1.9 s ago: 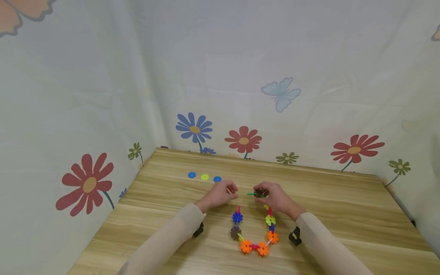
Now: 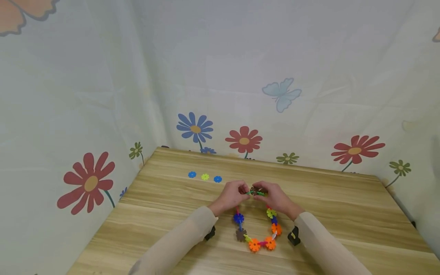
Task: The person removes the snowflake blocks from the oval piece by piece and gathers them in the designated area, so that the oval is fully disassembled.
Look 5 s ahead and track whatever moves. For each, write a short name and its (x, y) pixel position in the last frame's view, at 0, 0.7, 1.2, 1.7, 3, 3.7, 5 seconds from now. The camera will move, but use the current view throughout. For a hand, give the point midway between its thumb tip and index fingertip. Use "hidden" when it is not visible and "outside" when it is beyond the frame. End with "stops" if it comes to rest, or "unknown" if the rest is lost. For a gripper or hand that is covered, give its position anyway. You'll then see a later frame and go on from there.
dark green snowflake block: (250, 193) (249, 192) (248, 192) (243, 188) (194, 183) stops
left hand: (245, 193) (246, 193) (246, 192) (241, 189) (191, 181) (191, 179) (236, 189)

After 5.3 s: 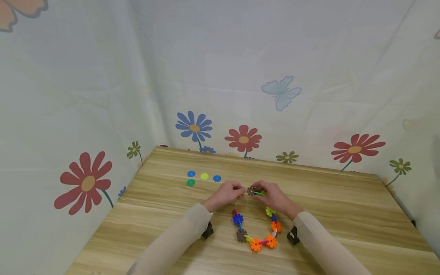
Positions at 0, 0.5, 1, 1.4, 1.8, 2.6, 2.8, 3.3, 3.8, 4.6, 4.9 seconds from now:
multicolored chain of snowflake blocks: (264, 243) (267, 243) (268, 242) (270, 239) (274, 238) stops
brown snowflake block: (251, 191) (251, 191) (250, 190) (248, 190) (247, 192) (245, 196) (245, 195) (244, 195) (241, 193) (213, 184) (205, 183)
left hand: (241, 189) (243, 192) (243, 191) (242, 191) (240, 192) (242, 193) (242, 192) (240, 192) (238, 190) (210, 183) (203, 183)

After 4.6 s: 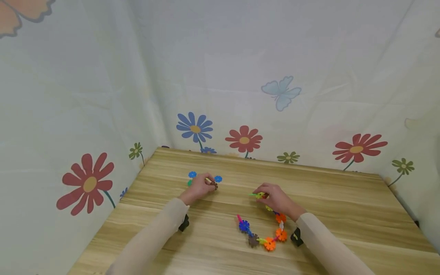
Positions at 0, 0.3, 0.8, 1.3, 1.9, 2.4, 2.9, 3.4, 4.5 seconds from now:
brown snowflake block: (213, 185) (205, 184) stops
left hand: (211, 184) (203, 183) (200, 185) (201, 183) (212, 181) (226, 187) (239, 193) (247, 194) (247, 193)

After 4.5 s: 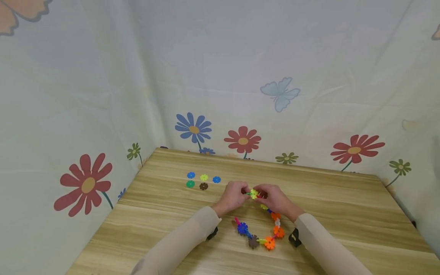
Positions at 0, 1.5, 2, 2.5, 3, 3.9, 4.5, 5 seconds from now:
light green snowflake block: (248, 193) (228, 189) (219, 188) stops
left hand: (245, 194) (225, 190) (218, 188) (213, 189) (213, 187) (213, 186) (227, 189) (240, 195)

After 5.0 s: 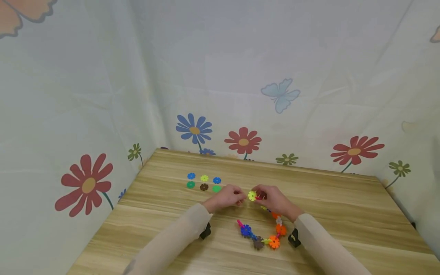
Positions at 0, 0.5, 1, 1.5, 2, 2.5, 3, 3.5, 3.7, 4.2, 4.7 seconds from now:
multicolored chain of snowflake blocks: (278, 236) (278, 236) (278, 234) (279, 230) (280, 227) stops
yellow snowflake block: (252, 196) (252, 197) (250, 197) (248, 196) (246, 197) (245, 199) (245, 196) (237, 193) (229, 191) (214, 194) (196, 195)
left hand: (240, 196) (244, 196) (243, 196) (241, 195) (240, 195) (242, 196) (241, 194) (235, 191) (227, 189) (211, 193) (194, 193)

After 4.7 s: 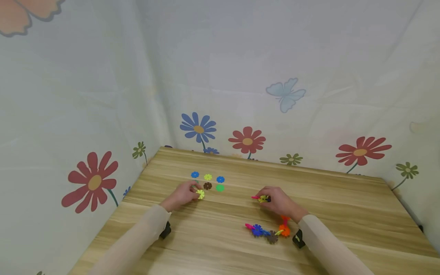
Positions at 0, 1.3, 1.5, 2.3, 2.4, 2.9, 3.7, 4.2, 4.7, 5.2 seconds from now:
left hand: (197, 191) (198, 187) (206, 185) (236, 194) (240, 195) (246, 197) stops

